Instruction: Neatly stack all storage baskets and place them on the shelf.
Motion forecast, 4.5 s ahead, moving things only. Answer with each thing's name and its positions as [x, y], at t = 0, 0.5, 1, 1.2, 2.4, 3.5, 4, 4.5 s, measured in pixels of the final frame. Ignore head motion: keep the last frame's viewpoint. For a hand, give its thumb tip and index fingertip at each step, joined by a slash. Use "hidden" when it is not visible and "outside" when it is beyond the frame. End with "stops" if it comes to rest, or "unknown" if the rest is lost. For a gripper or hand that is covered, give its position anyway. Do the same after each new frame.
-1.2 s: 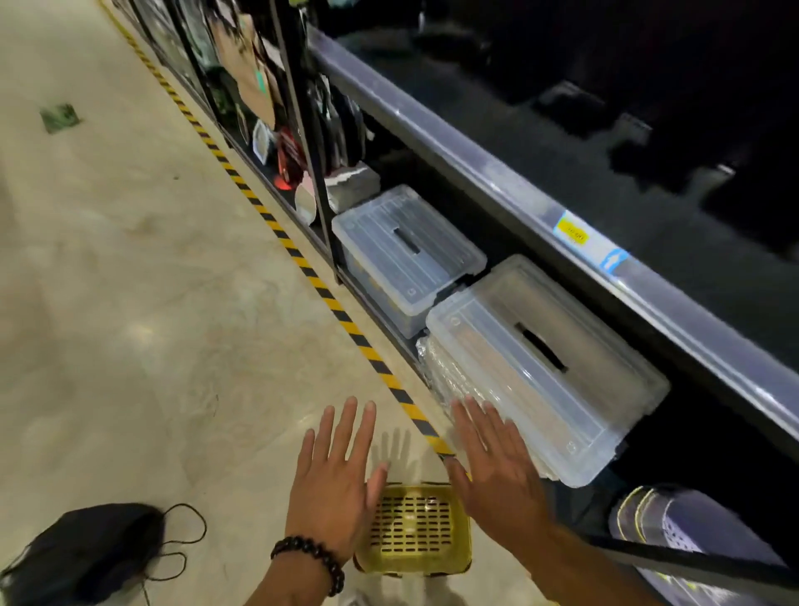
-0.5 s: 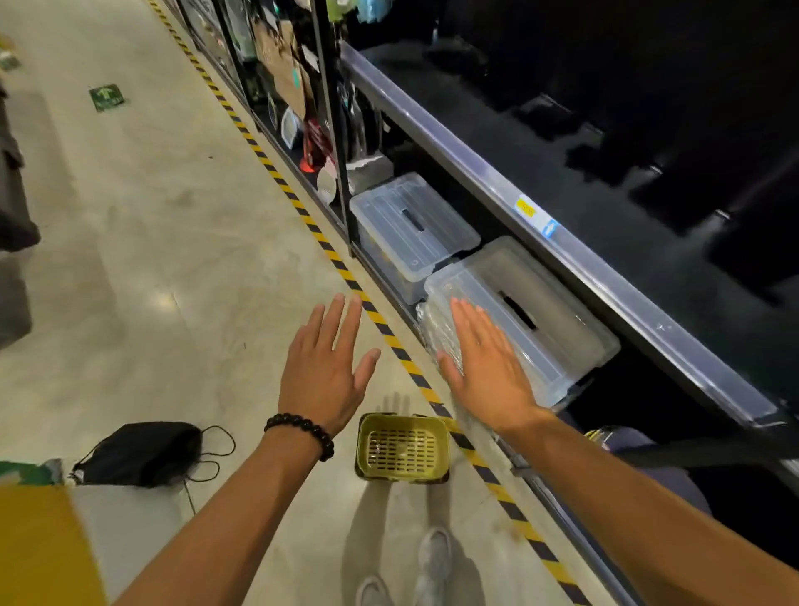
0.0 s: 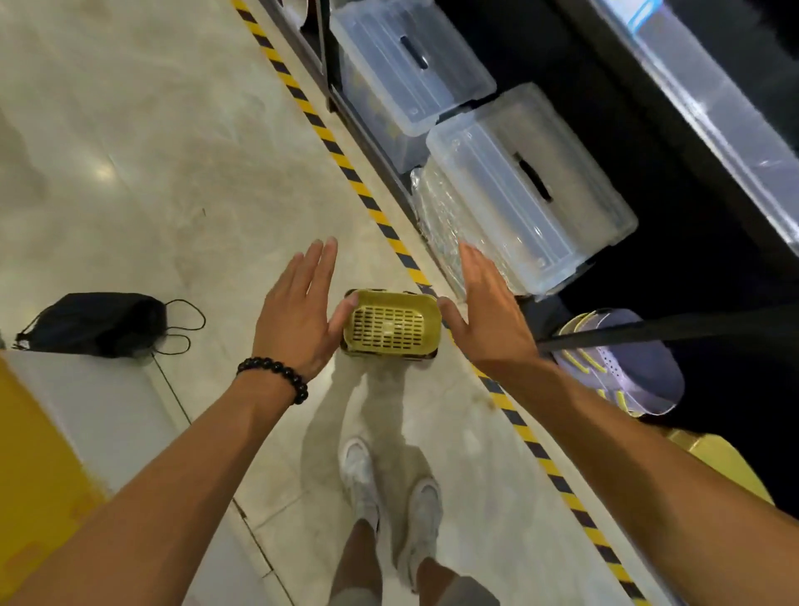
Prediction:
left hand: [351, 291]/[326, 239] [344, 368]/[325, 329] [354, 373]/[332, 338] [360, 366]/[337, 330] [366, 351]/[341, 322] unknown
right hand: [442, 295]/[466, 241] [433, 366]/[448, 330] [421, 369]/[450, 336] [418, 365]/[442, 332] [411, 348]/[436, 314] unknown

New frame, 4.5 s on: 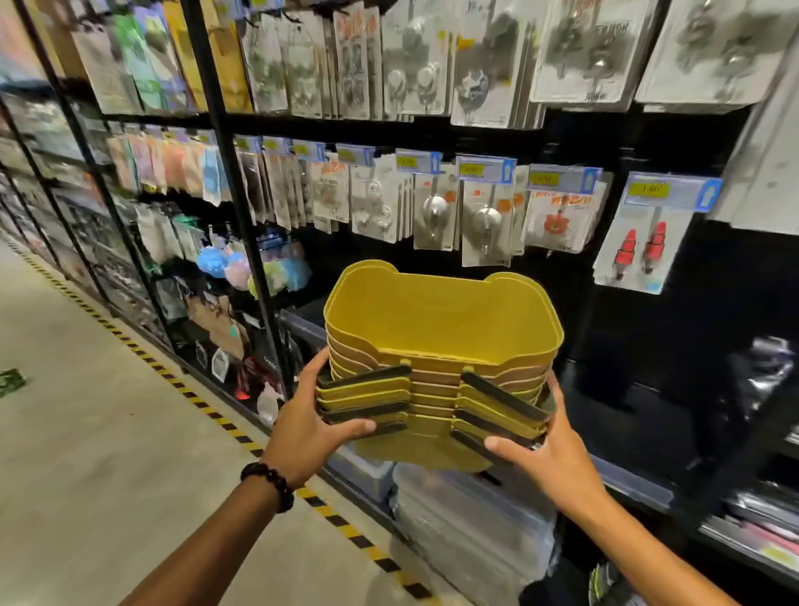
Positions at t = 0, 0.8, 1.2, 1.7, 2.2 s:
stack of yellow plastic baskets: [439, 365] [407, 308] [418, 308] [432, 303] [437, 305]
left hand: [373, 429]/[328, 348] [357, 333]/[351, 290] [375, 330]/[372, 289] [396, 318]/[391, 286] [402, 321]/[394, 288]
right hand: [488, 441]/[551, 362] [419, 355]/[473, 320] [425, 348]/[473, 320] [444, 335]/[484, 312] [445, 337]/[485, 316]

